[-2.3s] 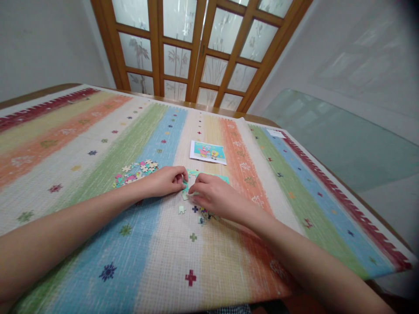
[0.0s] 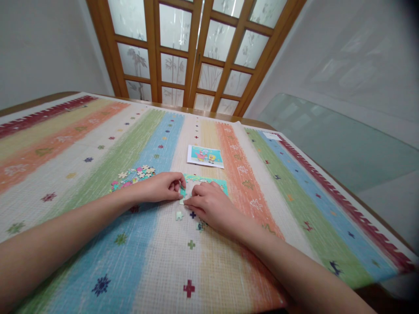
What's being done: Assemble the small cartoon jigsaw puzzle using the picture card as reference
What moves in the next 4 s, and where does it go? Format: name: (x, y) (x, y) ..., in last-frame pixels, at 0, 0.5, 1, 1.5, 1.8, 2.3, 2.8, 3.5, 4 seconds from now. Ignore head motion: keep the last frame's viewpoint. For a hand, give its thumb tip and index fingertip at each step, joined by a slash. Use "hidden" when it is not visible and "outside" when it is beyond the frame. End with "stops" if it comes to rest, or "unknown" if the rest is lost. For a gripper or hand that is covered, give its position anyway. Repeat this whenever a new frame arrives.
pale green edge puzzle piece: (179, 215) (179, 215) (179, 215) (179, 215) (179, 215) (179, 215) (180, 215) (186, 214) (195, 217)
left hand: (182, 197)/(183, 191) (182, 198)/(184, 192) (182, 198)/(182, 193) (182, 198)/(182, 192) (182, 198)/(181, 193) (182, 198)/(181, 193) (178, 212)/(181, 208) (183, 218)/(185, 215) (192, 205)/(191, 204)
right hand: (188, 207)/(187, 209) (212, 187)/(204, 188) (209, 194)/(202, 194) (236, 186)/(227, 187) (233, 189)/(225, 190) (232, 190)/(224, 191) (227, 193)/(219, 195) (226, 198)/(218, 200) (209, 214)/(206, 212)

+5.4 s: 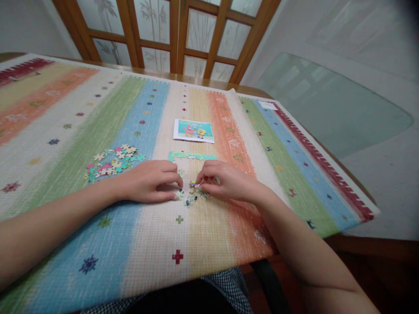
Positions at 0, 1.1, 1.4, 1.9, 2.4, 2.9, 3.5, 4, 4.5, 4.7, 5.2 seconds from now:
pale green edge puzzle piece: (181, 195) (181, 195) (181, 195) (181, 192) (182, 187) (218, 180) (216, 180) (217, 179) (218, 179) (219, 179) (220, 182)
left hand: (177, 196)/(179, 189) (180, 202)/(172, 194) (180, 200)/(177, 189) (178, 180)/(174, 181) (173, 167)/(169, 170) (174, 169)/(171, 170) (173, 167)/(171, 170) (174, 165)/(171, 168) (174, 166)/(172, 169) (174, 166)/(172, 169) (174, 166)/(176, 166)
right hand: (200, 187)/(198, 187) (189, 196)/(185, 195) (188, 188)/(188, 189) (185, 197)/(185, 192) (187, 190)/(188, 191) (229, 184)/(219, 183) (229, 189)/(216, 187) (226, 189)/(215, 187) (223, 185)/(219, 185) stops

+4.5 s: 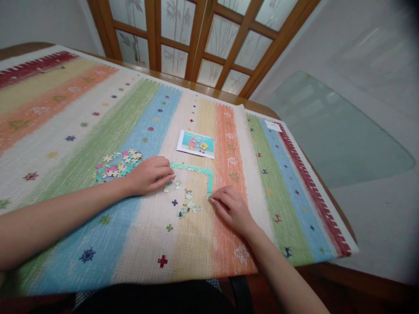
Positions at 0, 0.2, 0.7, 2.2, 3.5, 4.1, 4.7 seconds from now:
light green puzzle piece: (177, 184) (177, 184) (177, 184) (178, 184) (206, 195) stops
left hand: (173, 177)/(171, 178) (173, 177)/(171, 178) (174, 177)/(175, 176) (179, 187)/(177, 187) (204, 199)/(204, 201) (203, 200)/(200, 199) (206, 196)/(205, 196)

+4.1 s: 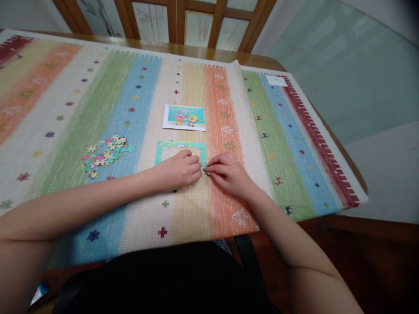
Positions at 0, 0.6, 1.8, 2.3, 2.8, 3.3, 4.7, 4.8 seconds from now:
left hand: (196, 175)/(194, 175) (199, 171)/(200, 170) (200, 171)/(198, 167) (199, 163)/(199, 165) (176, 169)/(181, 165) (178, 180)/(182, 176) (169, 170)/(175, 168) (170, 171)/(175, 169)
right hand: (209, 172)/(203, 173) (209, 172)/(204, 173) (209, 172)/(203, 173) (209, 172)/(203, 173) (209, 171)/(204, 172) (208, 170)/(205, 171) (196, 191)/(196, 182) (195, 193)/(195, 183)

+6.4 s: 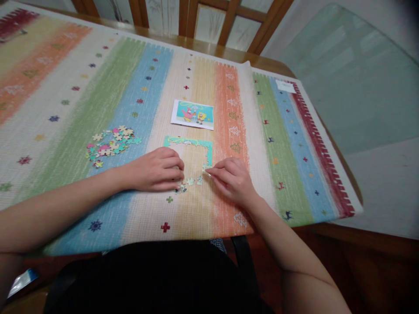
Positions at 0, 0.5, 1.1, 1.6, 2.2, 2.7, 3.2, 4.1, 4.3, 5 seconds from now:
left hand: (180, 186)/(183, 181) (178, 200)/(179, 186) (176, 195)/(172, 185) (172, 194)/(168, 180) (176, 192)/(172, 182) (179, 190)/(174, 181) (180, 189)/(174, 181) (179, 189)/(174, 181) stops
right hand: (212, 176)/(205, 173) (201, 189)/(197, 185) (186, 193)/(188, 186) (184, 188)/(186, 185) (185, 188)/(187, 183) (187, 188)/(187, 184) (186, 188)/(187, 184) (187, 194)/(181, 190) (187, 193)/(181, 189) (191, 199)/(178, 182)

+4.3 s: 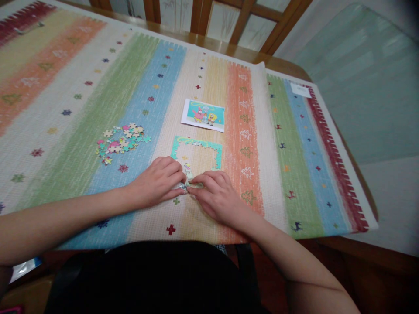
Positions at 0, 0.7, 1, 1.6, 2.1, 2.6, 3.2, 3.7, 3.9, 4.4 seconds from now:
dark patterned green puzzle piece: (190, 185) (197, 186) (200, 186) (208, 184) (208, 185) (209, 184) hidden hidden hidden hidden
left hand: (185, 191)/(182, 182) (185, 189)/(181, 182) (185, 190)/(185, 182) (184, 188)/(184, 181) (179, 177)/(179, 173) (178, 177)/(178, 174) (176, 174)/(177, 173) stops
right hand: (194, 196)/(189, 191) (199, 202)/(186, 184) (211, 187)/(200, 180) (215, 184)/(213, 182) (211, 188)/(212, 184) (210, 187)/(211, 182) (204, 190)/(202, 186) (203, 187)/(203, 183) (198, 177)/(195, 170) (193, 168)/(193, 164)

